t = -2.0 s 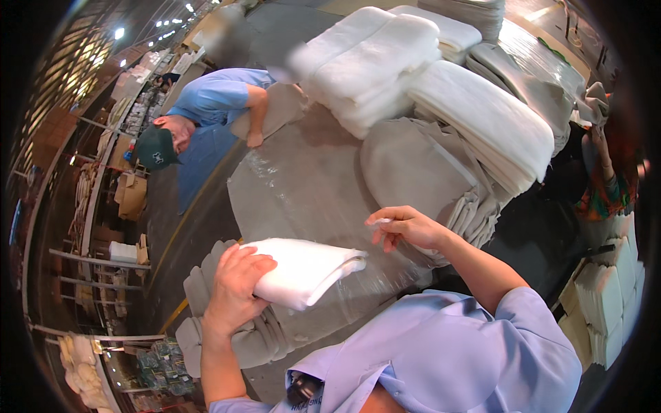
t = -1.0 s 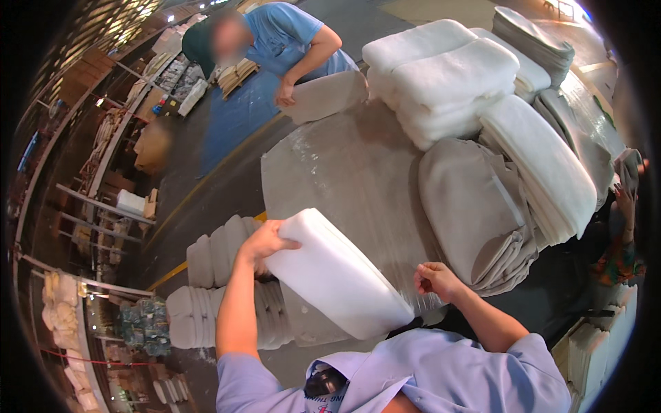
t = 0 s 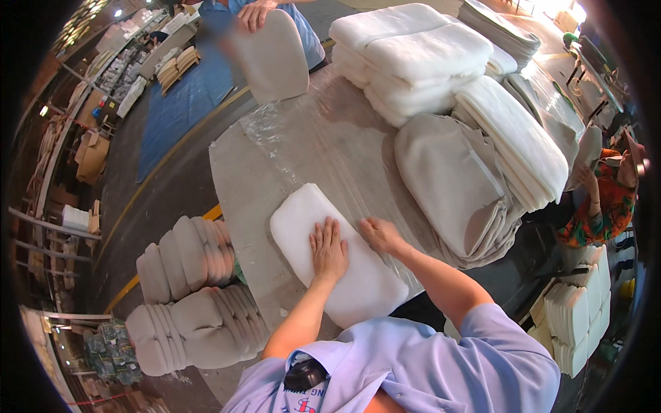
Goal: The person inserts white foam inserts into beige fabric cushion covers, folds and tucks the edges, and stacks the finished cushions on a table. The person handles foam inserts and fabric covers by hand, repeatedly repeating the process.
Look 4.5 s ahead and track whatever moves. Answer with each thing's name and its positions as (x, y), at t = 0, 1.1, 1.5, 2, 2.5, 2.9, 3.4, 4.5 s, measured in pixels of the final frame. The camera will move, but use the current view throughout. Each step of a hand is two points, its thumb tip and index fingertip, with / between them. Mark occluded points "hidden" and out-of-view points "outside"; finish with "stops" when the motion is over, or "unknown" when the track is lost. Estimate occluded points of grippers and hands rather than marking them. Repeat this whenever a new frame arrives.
small white batting scrap: hidden hidden hidden (397, 248) (390, 261) (374, 265) (393, 264) (426, 273)
left hand: (345, 240)/(335, 218) (357, 257)/(342, 231) (359, 257)/(344, 233) (369, 268)/(356, 242) (370, 267)/(356, 241) (382, 286)/(366, 260) (382, 284)/(366, 258) (389, 297)/(378, 268)
right hand: (360, 221)/(365, 230) (365, 241)/(368, 243) (368, 249)/(376, 249) (397, 248)/(401, 250) (391, 263)/(396, 266) (377, 272)/(381, 266) (392, 273)/(397, 268) (424, 279)/(425, 275)

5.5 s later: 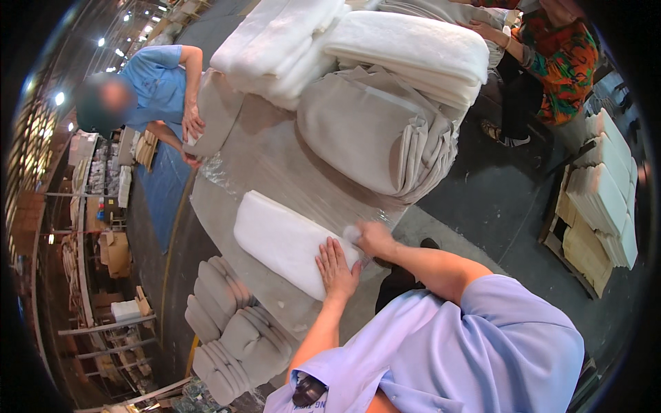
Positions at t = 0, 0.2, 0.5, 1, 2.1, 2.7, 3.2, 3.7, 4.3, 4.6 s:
small white batting scrap: (352, 233) (360, 218) (350, 251) (361, 197) hidden hidden hidden hidden hidden (297, 188)
left hand: (359, 261)/(333, 238) (360, 263)/(333, 240) (361, 264)/(335, 240) (361, 262)/(334, 240) (337, 254)/(316, 239) (318, 243)/(298, 228) (324, 242)/(302, 228) (305, 236)/(285, 223) (307, 231)/(285, 219) unknown
right hand: (360, 235)/(358, 227) (364, 224)/(362, 211) (355, 257)/(343, 240) (362, 206)/(358, 195) (323, 238)/(327, 230) (316, 233)/(323, 226) (312, 229)/(318, 225) (299, 219)/(308, 213) (293, 212)/(300, 206) (293, 194)/(296, 188)

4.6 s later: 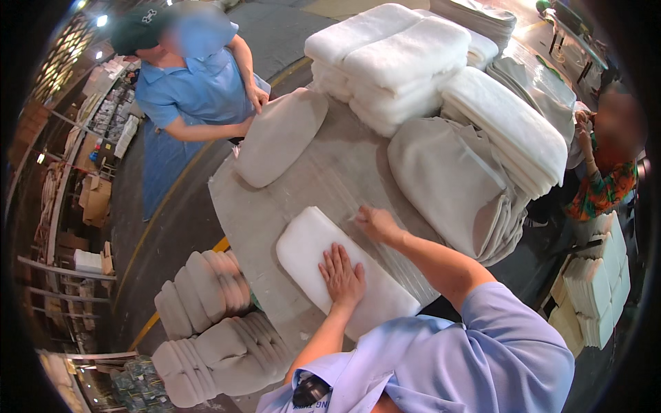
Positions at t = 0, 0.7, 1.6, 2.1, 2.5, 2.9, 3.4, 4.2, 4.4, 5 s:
white foam insert: (345, 274) (345, 274) (345, 274) (345, 274) (345, 274) (345, 274) (341, 279) (324, 278) (328, 274) (338, 285)
small white batting scrap: (357, 217) hidden (356, 238) (376, 265) (394, 279) (420, 298) (433, 318) (411, 316) (415, 299) (435, 288)
right hand: (352, 223)/(355, 217) (330, 234)/(335, 226) (354, 245)/(357, 243) (376, 271)/(376, 266) (389, 285)/(391, 279) (421, 302)/(418, 298) (428, 327)/(426, 324) (408, 317)/(403, 320) (410, 302)/(402, 300) (427, 291)/(427, 296)

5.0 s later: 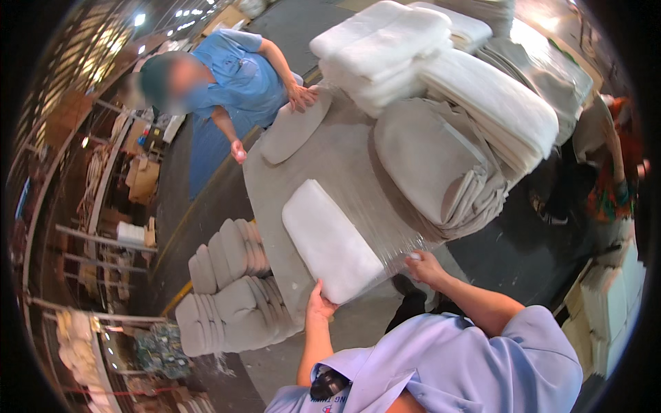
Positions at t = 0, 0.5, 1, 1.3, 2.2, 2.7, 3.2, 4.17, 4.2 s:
small white batting scrap: (413, 256) (389, 276) (375, 283) (324, 288) (282, 273) (275, 270) hidden hidden hidden
left hand: (321, 274)/(328, 276) (395, 282)/(385, 259) (371, 292)/(372, 277) (324, 291)/(319, 283) (283, 278)/(284, 272) (277, 267)/(278, 266) (305, 250)/(308, 247) (254, 262)/(257, 258) (254, 267)/(257, 263)
right hand: (404, 256)/(405, 262) (390, 240)/(369, 266) (374, 265)/(367, 292) (352, 280)/(350, 272) (312, 232)/(309, 214) (313, 234)/(311, 216) (315, 239)/(315, 222) (301, 236)/(299, 218) (302, 236)/(300, 218)

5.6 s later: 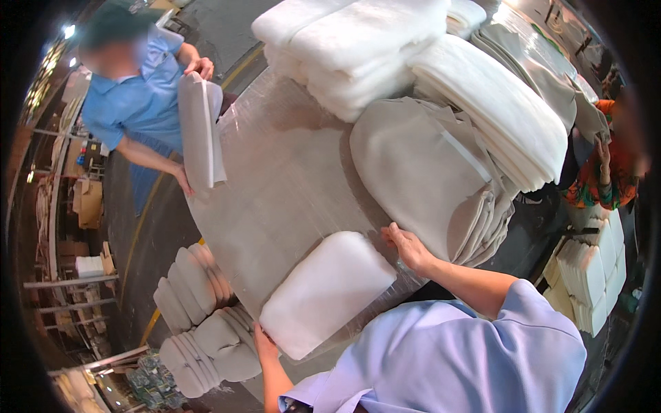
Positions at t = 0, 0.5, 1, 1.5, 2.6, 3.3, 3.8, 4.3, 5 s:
white foam insert: (326, 293) (327, 294) (329, 294) (304, 299) (322, 304) (325, 302) (305, 316) (297, 299) (306, 280)
left hand: (250, 314)/(265, 312) (253, 321)/(269, 320) (253, 327)/(269, 326) (224, 338)/(238, 324) (335, 332)/(330, 299) (338, 327)/(334, 300) (341, 318)/(334, 288) (322, 310)/(287, 281) outside
right hand: (392, 223)/(382, 235) (372, 213)/(361, 233) (374, 219)/(367, 233) (364, 272)/(364, 255) (350, 267)/(345, 261) (364, 240)/(354, 230) (347, 301)/(328, 263) (351, 292)/(326, 267) (345, 288)/(329, 262)

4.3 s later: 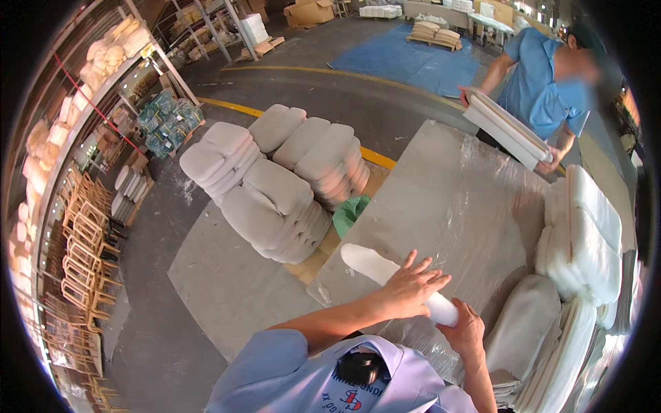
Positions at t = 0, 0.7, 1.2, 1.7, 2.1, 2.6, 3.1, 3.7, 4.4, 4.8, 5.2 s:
white foam insert: (398, 281) (406, 279) (412, 282) (408, 287) (407, 286) (407, 287) (410, 286) (409, 280) (428, 295) (424, 292) (422, 295)
left hand: (421, 313)/(445, 276) (254, 372)/(266, 375) (266, 318)/(268, 314) (224, 298)/(262, 337) (224, 311)/(262, 333) (225, 308)/(265, 322) (222, 301)/(269, 328) (367, 310)/(393, 290) (399, 289)/(426, 264) (406, 300)/(429, 276) (408, 292)/(421, 284)
right hand: (438, 328)/(455, 300) (443, 322)/(458, 301) (445, 325)/(462, 306) (447, 329)/(458, 308) (447, 329)/(459, 308) (448, 331)/(459, 310) (449, 330)/(461, 309) (444, 323)/(457, 303) (456, 340)/(481, 332) (463, 361)/(468, 358) (487, 327)/(505, 319)

